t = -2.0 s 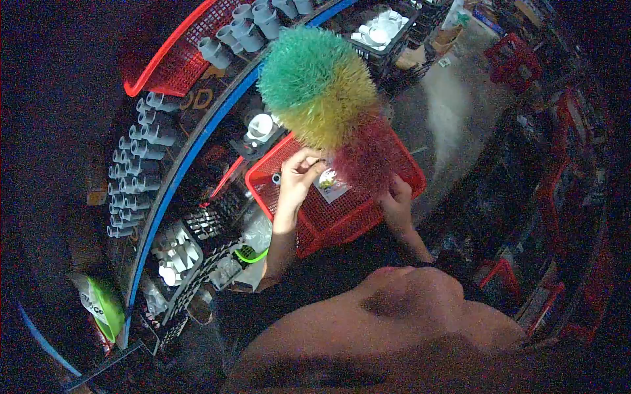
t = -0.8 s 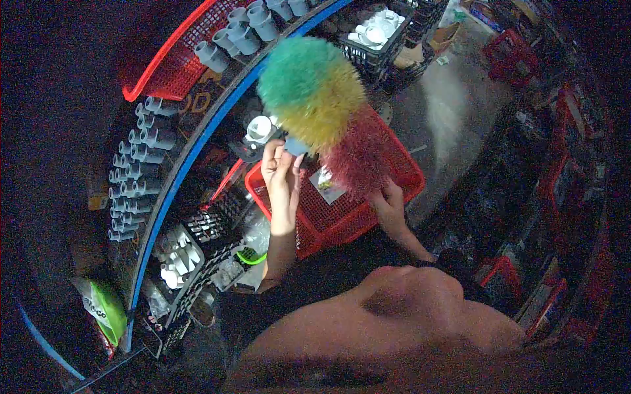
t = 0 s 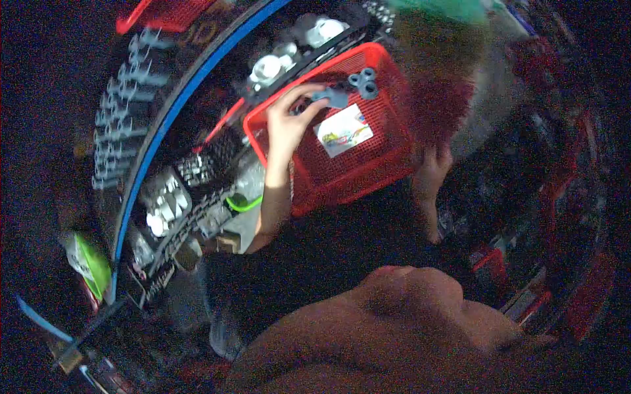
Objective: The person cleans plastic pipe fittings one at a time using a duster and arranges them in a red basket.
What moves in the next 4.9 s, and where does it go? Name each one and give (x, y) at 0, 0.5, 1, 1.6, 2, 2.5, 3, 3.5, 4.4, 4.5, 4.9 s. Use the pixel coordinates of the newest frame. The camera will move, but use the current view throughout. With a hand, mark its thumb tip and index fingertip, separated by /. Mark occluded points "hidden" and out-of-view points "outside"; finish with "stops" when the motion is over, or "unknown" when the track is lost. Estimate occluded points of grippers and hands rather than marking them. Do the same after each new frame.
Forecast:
green, yellow and pink duster: (440, 59) (455, 63) (448, 59) (440, 62) (434, 60) stops
gray plastic pipe fitting: (331, 98) (340, 109) (343, 109) (343, 109) (349, 104) (348, 108) (349, 104) (351, 99) stops
left hand: (324, 103)/(320, 89) (343, 117)/(346, 102) (347, 114)/(348, 99) (343, 121)/(334, 120) (350, 115)/(339, 117) (348, 116)/(339, 118) (351, 112)/(342, 116) (352, 108)/(345, 111) (354, 107)/(349, 106) (354, 110)/(349, 110) (367, 128)/(375, 104)

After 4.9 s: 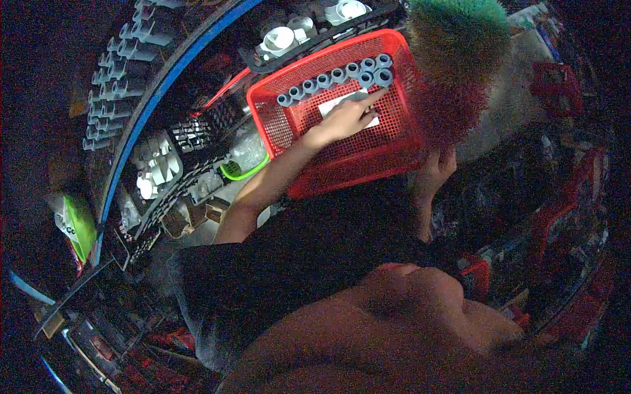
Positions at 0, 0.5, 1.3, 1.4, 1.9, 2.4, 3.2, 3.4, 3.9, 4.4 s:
green, yellow and pink duster: (456, 61) (451, 61) (380, 54) (369, 57) (364, 58) (431, 51) (344, 36) (406, 14) (367, 23) (371, 28)
left hand: (374, 115)/(387, 92) (378, 120)/(386, 92) (377, 111)/(382, 100) (365, 108)/(373, 99) (366, 105)/(370, 97) (297, 52)/(284, 34) (298, 57)/(291, 47) (297, 57)/(289, 48) (299, 60)/(286, 50) (304, 61)/(282, 49)
right hand: (436, 143)/(436, 133) (432, 143)/(440, 129) (410, 141)/(416, 127) (403, 142)/(408, 127) (401, 136)/(407, 124) (428, 129)/(430, 123) (384, 111)/(385, 111) (403, 84)/(396, 85) (372, 89)/(368, 100) (391, 101)/(389, 103)

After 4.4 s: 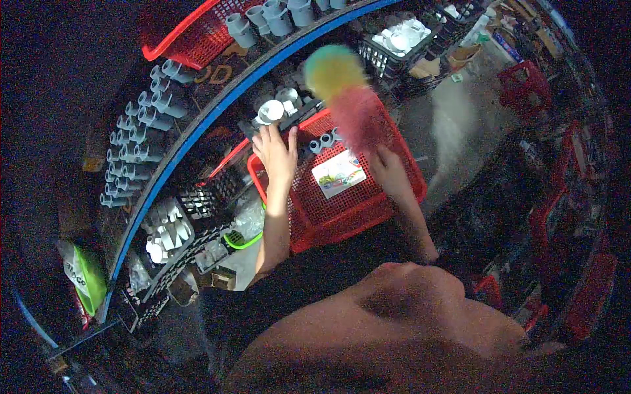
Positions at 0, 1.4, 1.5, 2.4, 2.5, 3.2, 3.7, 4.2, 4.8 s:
green, yellow and pink duster: (345, 94) (333, 117) (333, 117) (291, 148) (309, 134) (332, 106) (322, 117) (327, 122) (310, 124)
gray plastic pipe fitting: (241, 30) hidden hidden hidden hidden (321, 146) (294, 135) (278, 125) hidden
left hand: (295, 130)/(276, 122) (308, 127)/(294, 109) (330, 165)/(321, 141) (280, 144)/(284, 131) (302, 154)/(306, 143) (333, 165)/(321, 154) (312, 150)/(301, 143) (282, 135)/(272, 118) (283, 150)/(281, 137)
right hand: (371, 154)/(370, 155) (373, 196)/(371, 200) (371, 195)/(370, 198) (362, 212)/(359, 200) (365, 208)/(362, 197) (364, 193)/(360, 197) (358, 204)/(350, 198) (371, 201)/(370, 194) (364, 202)/(362, 194)

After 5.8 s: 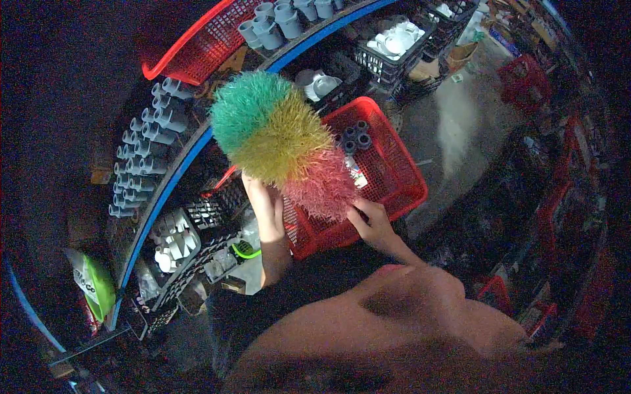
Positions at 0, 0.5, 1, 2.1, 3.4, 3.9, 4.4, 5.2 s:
green, yellow and pink duster: (283, 146) (291, 136) (290, 138) (304, 127) (295, 135) (295, 142) (301, 135) (325, 116)
left hand: (261, 166)/(256, 156) (274, 158)/(269, 149) (287, 166)/(279, 154) (298, 168)/(291, 153) (290, 165)/(284, 153) (289, 162)/(282, 151) (315, 171)/(310, 156) (327, 179)/(313, 160)
right hand: (350, 211)/(349, 208) (353, 205)/(359, 210) (354, 202)/(354, 198) (359, 200)/(359, 202) (357, 202)/(355, 199) (359, 208)/(358, 201) (359, 203)/(360, 195) (368, 196)/(367, 193)

